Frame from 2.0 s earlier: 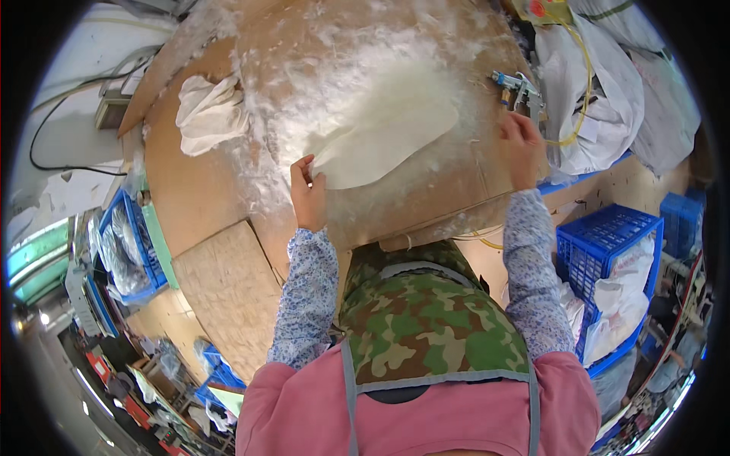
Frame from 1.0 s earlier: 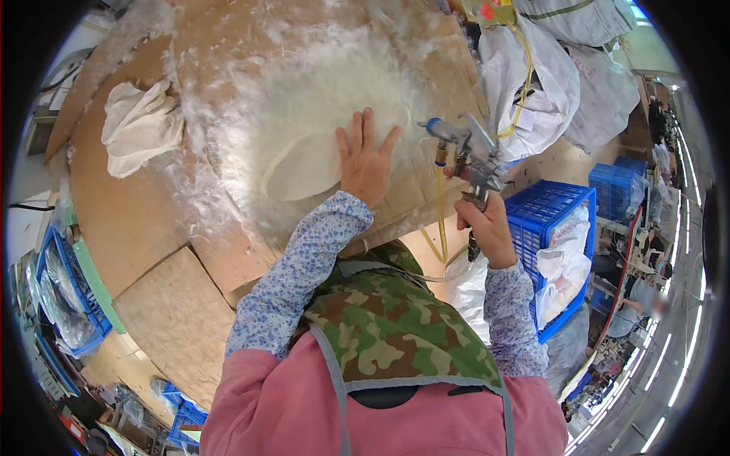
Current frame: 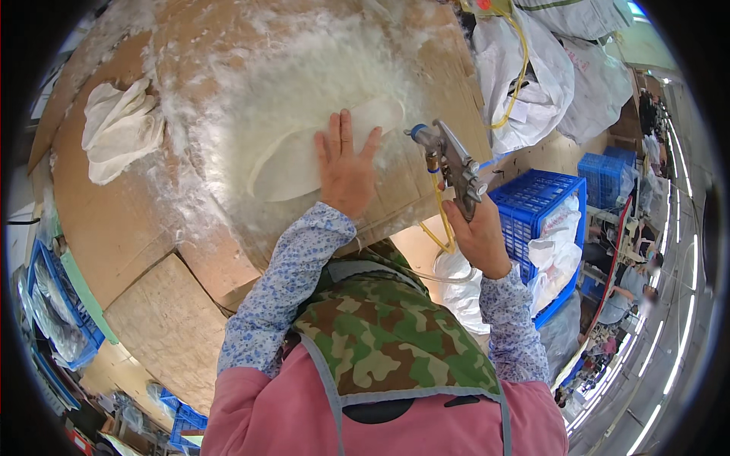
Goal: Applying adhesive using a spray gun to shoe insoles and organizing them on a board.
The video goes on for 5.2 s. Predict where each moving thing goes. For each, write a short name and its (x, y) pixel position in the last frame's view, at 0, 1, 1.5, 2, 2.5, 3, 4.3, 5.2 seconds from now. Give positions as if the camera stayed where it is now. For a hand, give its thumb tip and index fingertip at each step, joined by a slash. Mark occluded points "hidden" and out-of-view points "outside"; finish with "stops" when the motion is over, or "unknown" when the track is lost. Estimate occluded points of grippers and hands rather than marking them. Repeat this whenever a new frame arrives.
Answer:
metal spray gun with blue nozzle: (452, 162) (343, 215) (333, 234) (388, 204) (372, 235) (391, 223) (459, 181) (361, 251)
left hand: (363, 160)/(378, 131) (274, 214)/(283, 182) (273, 228)/(288, 196) (274, 229)/(290, 195) unknown
right hand: (448, 204)/(450, 184) (374, 252)/(367, 218) (370, 265)/(358, 233) (402, 244)/(402, 215) (394, 269)/(390, 237) (411, 258)/(411, 228) (451, 221)/(457, 201) (390, 280)/(386, 253)

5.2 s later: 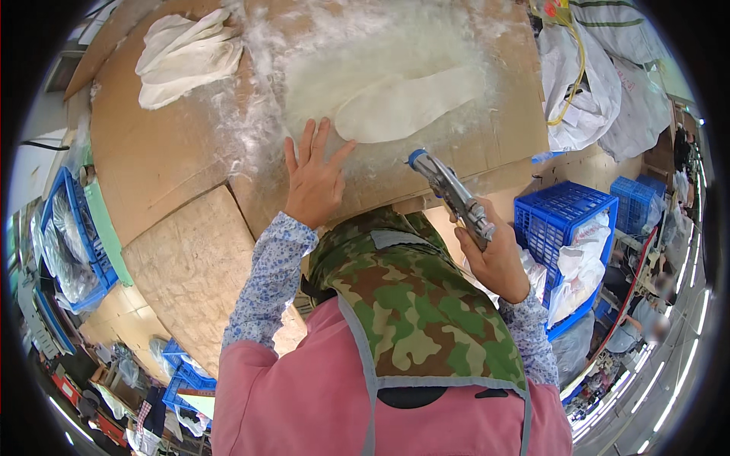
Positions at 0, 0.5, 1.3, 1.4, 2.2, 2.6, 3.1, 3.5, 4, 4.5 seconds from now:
metal spray gun with blue nozzle: (449, 192) (457, 177) (544, 156) (546, 143) (515, 134) (463, 110) (390, 186) (337, 261) (442, 182) (512, 152)
white shoe insole: (407, 103) (407, 103) (413, 102) (381, 108) (164, 246) (158, 271) (222, 354) (256, 378) (250, 402) (250, 402)
left hand: (332, 172)/(351, 143) (335, 168)/(351, 141) (350, 117)/(343, 103) (318, 123)/(319, 107) (146, 286)/(139, 278) (147, 301)/(140, 293) (237, 385)/(227, 384) (278, 408)/(273, 408) (189, 341)/(168, 341) (183, 39)/(183, 18)
right hand: (463, 234)/(464, 204) (458, 222)/(465, 193) (528, 199)/(528, 184) (530, 190)/(532, 162) (508, 191)/(504, 156) (468, 173)/(483, 168) (413, 220)/(439, 218) (369, 282)/(395, 275) (459, 235)/(459, 230) (511, 199)/(508, 176)

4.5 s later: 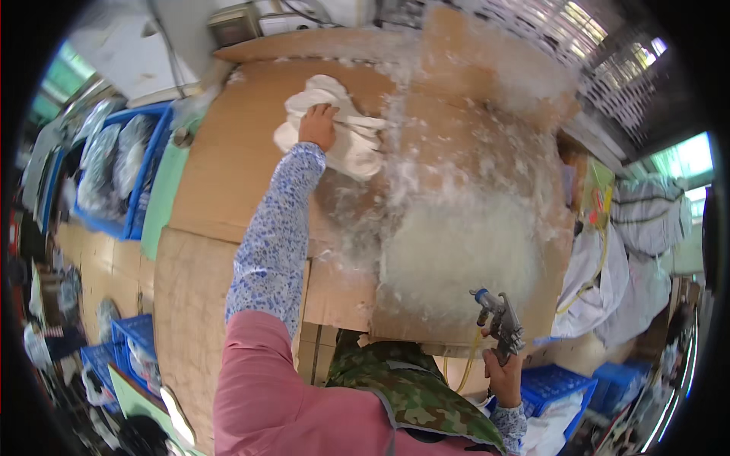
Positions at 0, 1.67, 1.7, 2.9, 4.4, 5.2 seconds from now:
metal spray gun with blue nozzle: (502, 319) (506, 316) (507, 317) (509, 315) (502, 327) (450, 319)
white shoe insole: (333, 135) (430, 257) (430, 257) (429, 264) (445, 262) (441, 261)
left hand: (327, 124)/(336, 107) (451, 272)/(471, 257) (459, 275)/(480, 261) (467, 285)/(489, 272) (418, 290)/(439, 276) (388, 292)/(410, 272)
right hand: (490, 351)/(494, 335) (486, 342)/(496, 329) (486, 344)/(497, 331) (493, 341)/(504, 327) (482, 354)/(490, 344) (443, 351)/(454, 331)

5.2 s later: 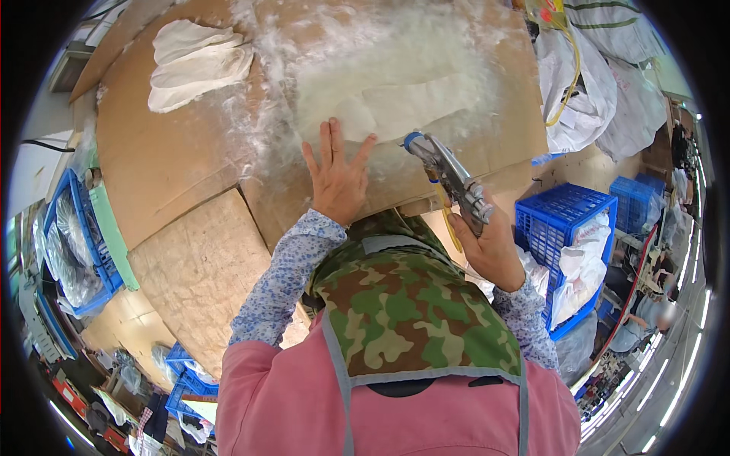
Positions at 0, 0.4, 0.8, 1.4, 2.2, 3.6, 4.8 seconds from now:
metal spray gun with blue nozzle: (448, 174) (429, 185) (451, 176) (486, 184) (563, 159) (347, 117) (476, 166)
white shoe insole: (405, 107) (401, 108) hidden hidden (400, 109) (279, 363) (244, 385)
right hand: (456, 218)/(459, 188) (443, 227)/(445, 196) (456, 219)/(458, 188) (485, 226)/(489, 201) (541, 195)/(541, 180) (374, 154)/(395, 145) (462, 223)/(463, 191)

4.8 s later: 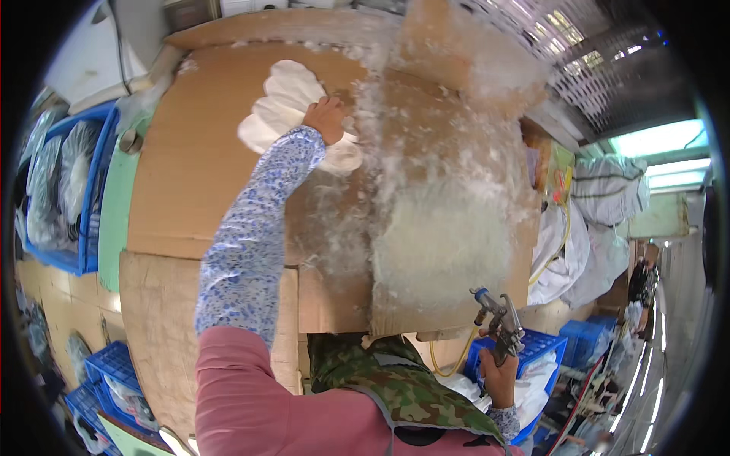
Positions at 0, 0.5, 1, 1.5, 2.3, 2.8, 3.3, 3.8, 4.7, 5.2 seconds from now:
metal spray gun with blue nozzle: (502, 319) (510, 310) (508, 302) (505, 309) (530, 320) (516, 305) (512, 297) (515, 298) (492, 307) (458, 317)
white shoe insole: (314, 131) (317, 143) (291, 148) (319, 129) (416, 249) (432, 264) (425, 262) (424, 264) (434, 258) (432, 263)
pile of white insoles: (285, 112) (302, 112) (319, 158) stops
left hand: (333, 121)/(345, 110) (300, 128)/(310, 119) (288, 94)/(292, 86) (340, 74)/(341, 57) (372, 268)/(360, 253) (461, 275)/(478, 259) (462, 274)/(477, 257) (464, 275)/(479, 257) (421, 293)/(437, 272) (392, 307)/(405, 284)
right hand: (483, 355)/(489, 334) (496, 341)/(503, 318) (494, 333)/(501, 313) (493, 336)/(502, 316) (518, 342)/(518, 345) (505, 334)/(507, 322) (505, 325)/(508, 313) (508, 324)/(512, 311) (489, 335)/(494, 317) (466, 344)/(467, 322)

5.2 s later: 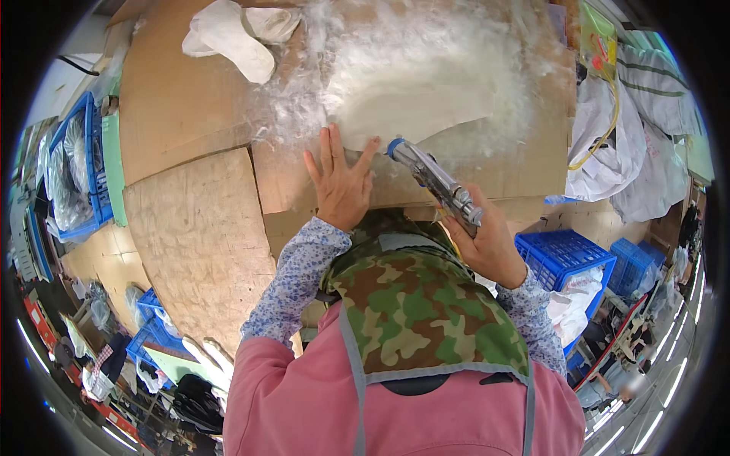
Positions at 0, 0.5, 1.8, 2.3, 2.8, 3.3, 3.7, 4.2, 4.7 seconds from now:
metal spray gun with blue nozzle: (435, 180) (446, 193) (506, 185) (536, 182) (481, 209) (542, 173) (501, 143) (470, 163) (468, 189)
white shoe insole: (411, 114) (409, 111) (406, 114) (404, 117) (402, 117) (356, 107) (231, 233) (269, 332) (282, 363)
left hand: (365, 173)/(374, 141) (364, 179)/(374, 147) (356, 180)/(371, 148) (343, 160)/(348, 138) (330, 138)/(326, 122) (287, 151)/(277, 127) (223, 307)/(211, 303) (283, 387)/(281, 393) (287, 405)/(286, 408)
right hand: (449, 222)/(448, 188) (461, 233)/(459, 201) (500, 229)/(508, 205) (522, 222)/(532, 197) (493, 247)/(496, 219) (529, 214)/(530, 189) (506, 197)/(501, 165) (498, 220)/(475, 192) (485, 244)/(474, 206)

